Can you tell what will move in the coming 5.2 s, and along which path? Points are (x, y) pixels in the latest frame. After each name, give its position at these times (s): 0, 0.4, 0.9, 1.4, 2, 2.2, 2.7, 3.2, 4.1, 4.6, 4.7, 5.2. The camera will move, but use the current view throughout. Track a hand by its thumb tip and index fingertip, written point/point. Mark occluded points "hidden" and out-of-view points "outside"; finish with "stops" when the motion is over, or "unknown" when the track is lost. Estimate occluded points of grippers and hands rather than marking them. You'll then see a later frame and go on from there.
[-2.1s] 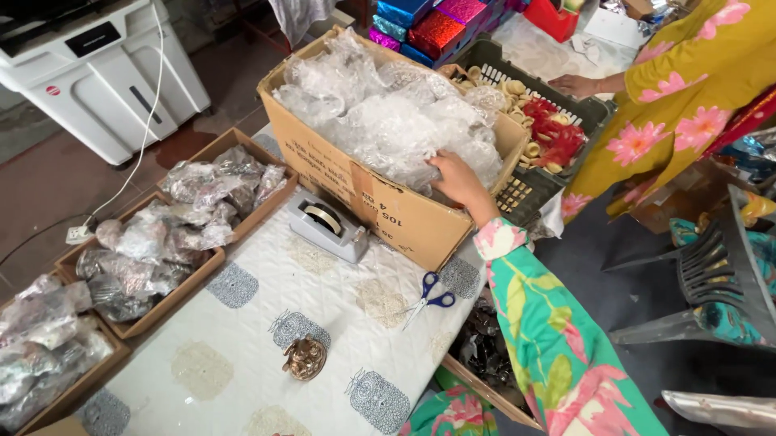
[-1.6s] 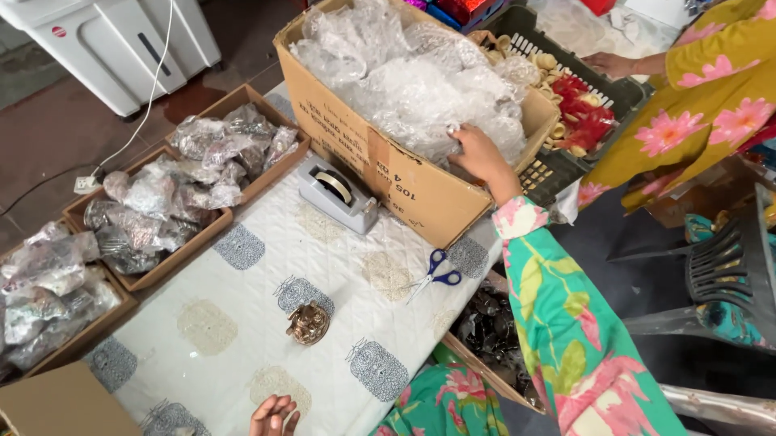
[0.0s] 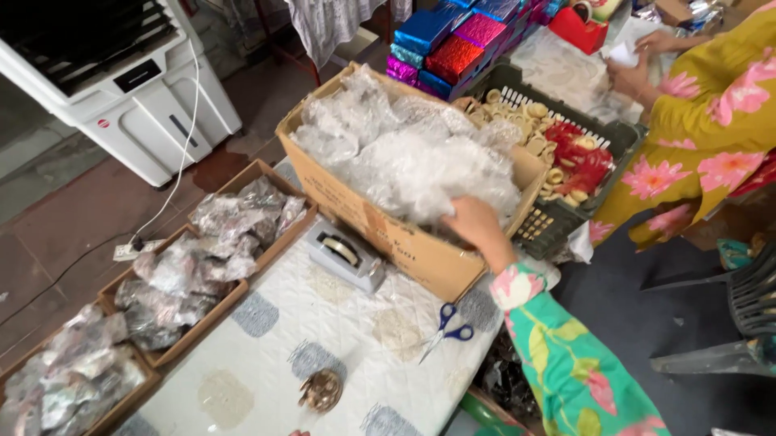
left hand: (291, 417)/(290, 407) (436, 246)/(435, 235) (433, 204)/(434, 202) (454, 219)/(458, 219) (444, 209)/(445, 204) (471, 232)/(473, 229) (466, 198)/(467, 193) (441, 160)/(442, 151) (414, 163)/(413, 156) (461, 183)/(460, 154) (462, 185)/(465, 169) (418, 112)/(414, 110)
right hand: (442, 216)/(451, 209) (449, 234)/(456, 221) (472, 206)/(450, 170) (476, 172)/(463, 161) (475, 168)/(460, 148) (476, 159)/(461, 145) (480, 157)/(465, 135) (469, 158)/(462, 145) (484, 125)/(463, 143) (472, 158)/(462, 144) (473, 154)/(462, 142) (480, 155)/(466, 141)

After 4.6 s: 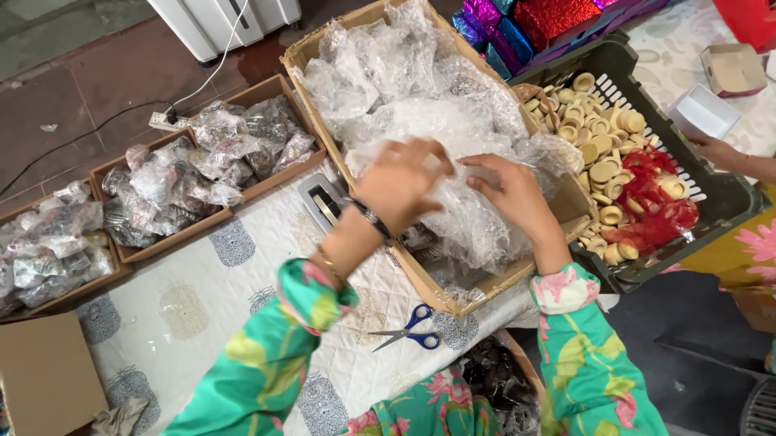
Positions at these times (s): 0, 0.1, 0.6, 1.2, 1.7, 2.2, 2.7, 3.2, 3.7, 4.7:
clear bubble wrap sheet: hidden hidden (452, 147) (504, 245) (492, 245) hidden hidden hidden (456, 235) (312, 197)
left hand: (438, 213)/(449, 178) (443, 210)/(454, 194) (410, 112)/(407, 106) (397, 117)/(385, 108) (475, 239)/(475, 221) (441, 190)/(438, 180) (494, 269)/(492, 266) (490, 267)/(492, 262) (452, 252)/(461, 237) (243, 213)/(272, 203)
right hand: (468, 183)/(464, 161) (470, 179)/(465, 159) (486, 178)/(475, 154) (467, 193)/(470, 166) (466, 181)/(464, 170) (470, 214)/(455, 179) (481, 189)/(462, 164) (483, 186)/(464, 159) (472, 181)/(466, 156) (469, 243)/(463, 224)

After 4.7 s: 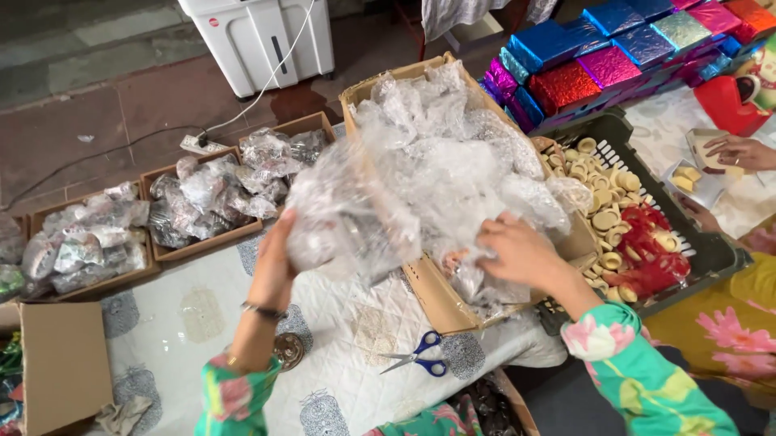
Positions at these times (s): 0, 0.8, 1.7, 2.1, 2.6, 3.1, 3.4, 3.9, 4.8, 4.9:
clear bubble wrap sheet: (349, 208) (302, 340) (311, 342) (297, 354) (323, 359) (347, 372) (349, 363) (325, 362) (240, 418) outside
left hand: (288, 215)/(310, 211) (240, 346)/(260, 337) (258, 346)/(273, 337) (252, 357)/(268, 347) (280, 354)/(296, 348) (295, 345)/(305, 343) (313, 355)/(285, 337) (290, 348)/(288, 334) (211, 399)/(210, 396) (189, 410)/(187, 407)
right hand: (486, 266)/(481, 248) (465, 276)/(463, 274) (472, 255)/(466, 249) (530, 236)/(519, 220) (547, 215)/(528, 206) (350, 339)/(342, 328) (354, 320)/(347, 310) (337, 340)/(327, 312) (249, 370)/(251, 355) (214, 389)/(216, 372)

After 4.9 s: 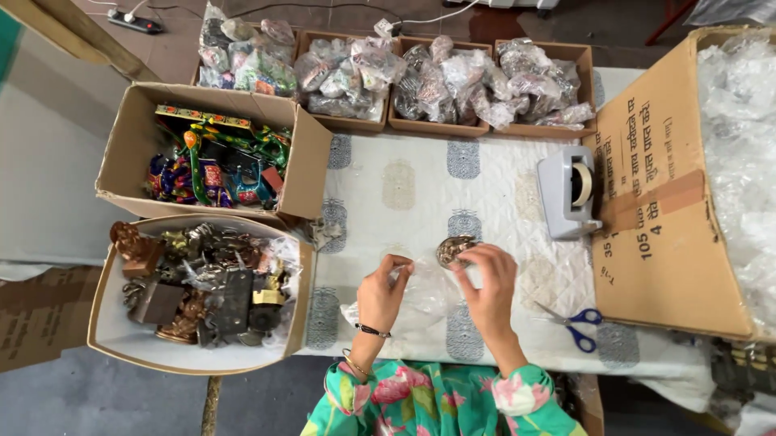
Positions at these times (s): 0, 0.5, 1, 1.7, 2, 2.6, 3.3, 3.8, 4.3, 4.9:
clear bubble wrap sheet: (422, 297) (381, 316) (413, 322) (452, 313) (459, 307) (440, 301) (440, 295) (446, 300) (447, 305) (444, 280)
left hand: (411, 267)/(407, 264) (384, 286)/(370, 282) (411, 276)/(406, 275) (449, 281)/(442, 275) (446, 273)/(445, 260) (431, 263)/(432, 261) (443, 269)/(436, 255) (426, 244)/(428, 245) (444, 267)/(434, 257) (394, 238)/(391, 238)
right hand: (453, 262)/(463, 249) (403, 283)/(404, 277) (438, 297)/(439, 293) (474, 293)/(477, 283) (488, 283)/(500, 286) (456, 281)/(457, 272) (469, 279)/(470, 274) (490, 270)/(500, 269) (483, 269)/(492, 266) (510, 263)/(520, 261)

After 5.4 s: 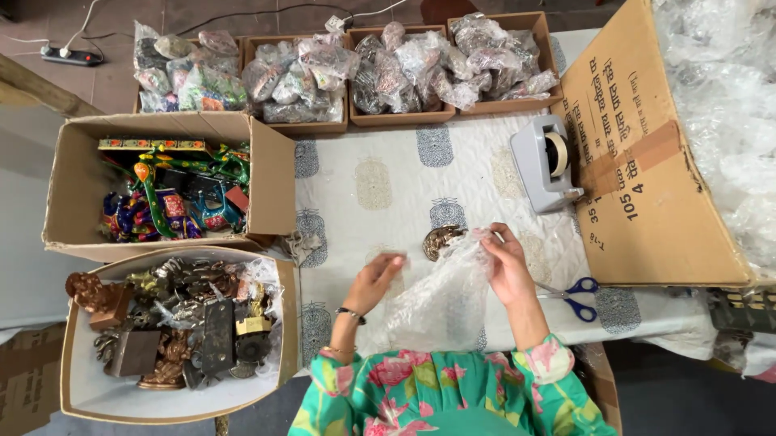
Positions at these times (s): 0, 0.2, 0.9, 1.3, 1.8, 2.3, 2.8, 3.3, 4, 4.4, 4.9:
clear bubble wrap sheet: (439, 303) (442, 299) (423, 302) (423, 296) (417, 280) (394, 275) (410, 277) (409, 260) (412, 248) (425, 233) (437, 247)
small bronze figurine: (444, 242) (444, 242) (444, 242) (444, 242) (444, 242) (444, 242) (444, 242) (444, 242) (451, 240) (509, 249) (461, 252)
left hand: (399, 258)/(407, 257) (428, 270)/(432, 259) (403, 255)/(390, 249) (385, 237)/(382, 240) (367, 236)/(376, 232) (313, 248)/(321, 247) (408, 248)/(397, 224) (381, 256)/(356, 233) (393, 243)/(367, 225) (413, 245)/(407, 244) (445, 286)/(435, 252)
right hand: (488, 242)/(494, 228) (475, 245)/(481, 232) (477, 259)/(479, 251) (491, 242)/(481, 243) (483, 250)/(483, 251) (472, 246)/(478, 232) (462, 241)/(458, 227) (477, 232)/(478, 221) (456, 247)/(466, 229) (520, 257)/(539, 241) (475, 255)/(489, 237)

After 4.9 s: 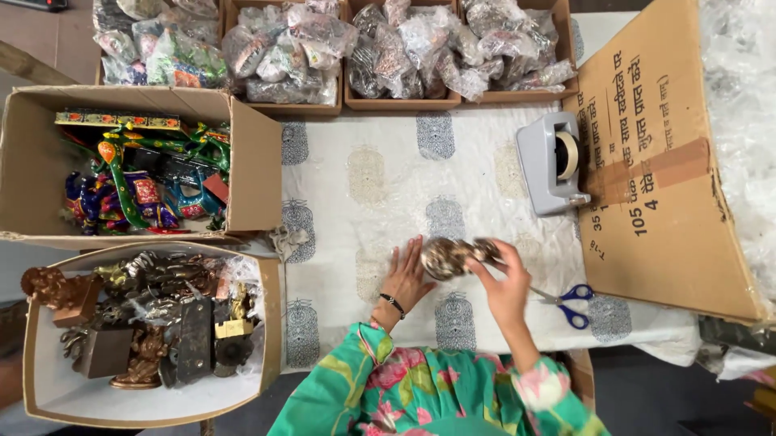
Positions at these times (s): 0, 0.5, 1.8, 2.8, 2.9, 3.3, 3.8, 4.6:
clear bubble wrap sheet: (430, 248) (421, 260) (461, 252) (465, 262) (456, 263) stops
small bronze figurine: (456, 257) (466, 230) (451, 250) (451, 250) (451, 250) (451, 250) (447, 252) (449, 267)
left hand: (434, 283)/(426, 247) (405, 295)/(393, 259) (417, 324)/(422, 306) (432, 315)/(430, 301) (432, 322)/(431, 310) (434, 325)/(437, 308) (412, 307)/(401, 272) (400, 320)/(384, 275)
right hand: (469, 259)/(486, 241) (486, 232)/(485, 234) (496, 297)/(489, 282) (494, 279)/(507, 267) (497, 272)/(514, 257) (461, 304)/(472, 276) (440, 273)/(444, 230) (450, 306)/(480, 249)

